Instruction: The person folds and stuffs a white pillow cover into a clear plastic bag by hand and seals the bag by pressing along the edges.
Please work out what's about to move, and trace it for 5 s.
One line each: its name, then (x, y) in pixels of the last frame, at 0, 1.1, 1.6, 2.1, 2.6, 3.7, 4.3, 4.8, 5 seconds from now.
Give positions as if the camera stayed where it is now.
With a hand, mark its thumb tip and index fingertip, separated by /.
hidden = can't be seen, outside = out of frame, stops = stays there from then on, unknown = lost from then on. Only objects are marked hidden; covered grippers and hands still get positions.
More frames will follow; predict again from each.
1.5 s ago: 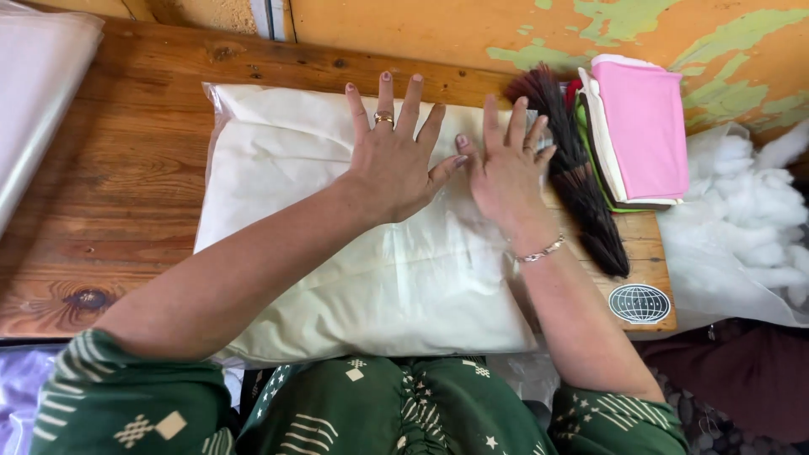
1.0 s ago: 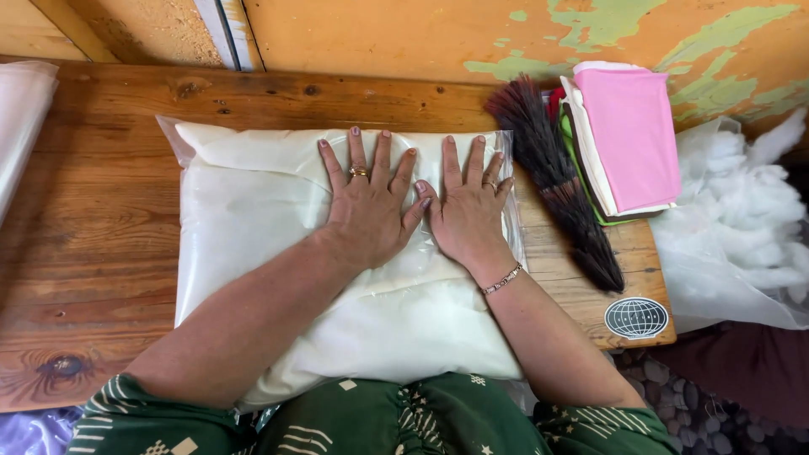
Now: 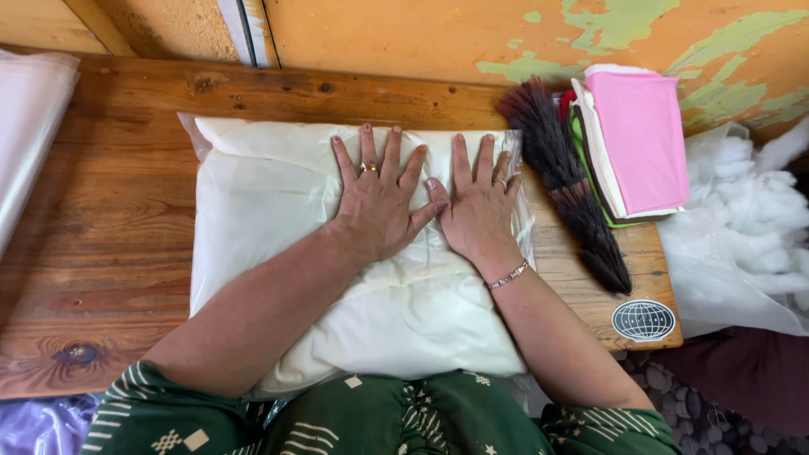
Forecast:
clear zip bag containing white pillow cover: (360, 250) (354, 249) (356, 248) (355, 251) (357, 250) (340, 252) (332, 251) stops
left hand: (442, 199)/(421, 147) (436, 199)/(415, 142) (436, 199)/(416, 144) (436, 199)/(414, 139) (424, 188)/(402, 127) (460, 147)/(439, 140) (441, 120)/(426, 125) (453, 131)/(445, 122) (450, 119)/(438, 112)
right hand: (428, 178)/(457, 135) (509, 155)/(511, 159) (510, 144)/(508, 138) (480, 147)/(482, 141) (521, 140)/(519, 137) (487, 150)/(483, 147) (455, 216)/(460, 211) (424, 234)/(421, 228) (451, 235)/(453, 235)

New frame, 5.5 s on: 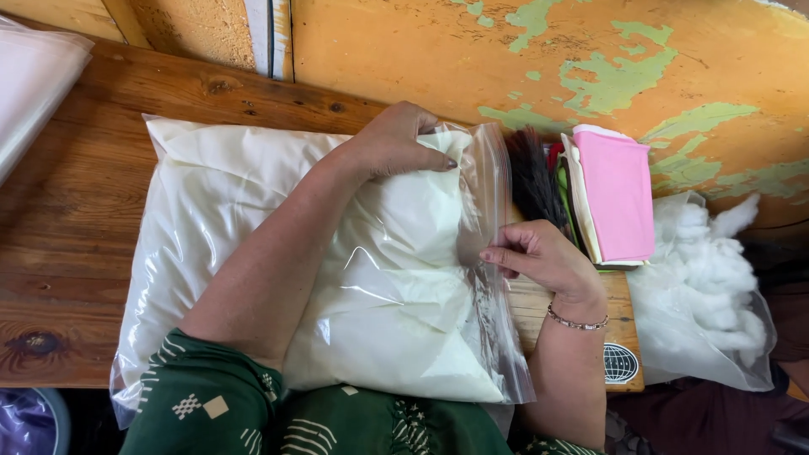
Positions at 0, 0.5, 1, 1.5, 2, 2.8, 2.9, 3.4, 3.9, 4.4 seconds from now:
left hand: (450, 165)/(439, 156) (481, 197)/(471, 170) (494, 205)/(479, 174) (496, 187)/(498, 168) (476, 175)/(465, 164) (500, 167)/(490, 185) (496, 167)/(488, 185) (494, 159)/(471, 193) (500, 170)/(471, 172) (463, 178)/(430, 154)
right hand: (485, 252)/(493, 258) (504, 196)/(502, 185) (499, 211)/(500, 178) (469, 238)/(466, 210) (501, 220)/(506, 213) (476, 211)/(480, 208) (473, 218)/(479, 215) (459, 222)/(458, 192) (502, 219)/(502, 212) (488, 194)/(486, 185)

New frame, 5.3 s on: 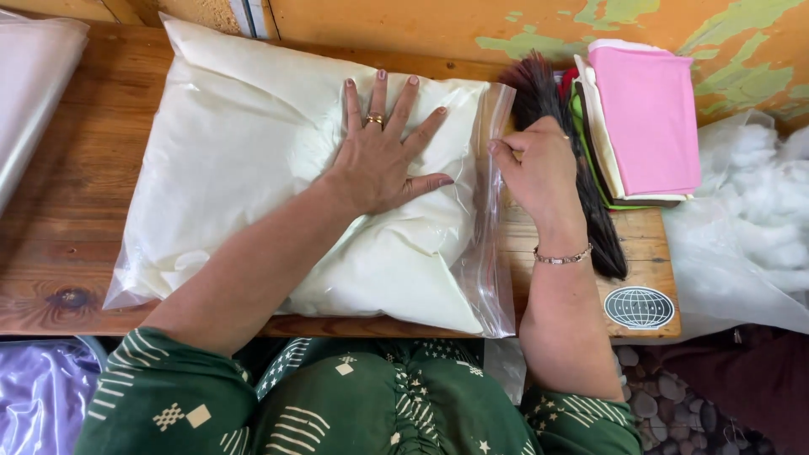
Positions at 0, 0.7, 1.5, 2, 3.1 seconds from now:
clear zip bag containing white pillow cover: (322, 190) (314, 188) (303, 185) stops
right hand: (491, 145)/(499, 165) (488, 178)/(461, 188) (456, 288)/(450, 280) (458, 315)/(468, 306) (443, 300)/(460, 300)

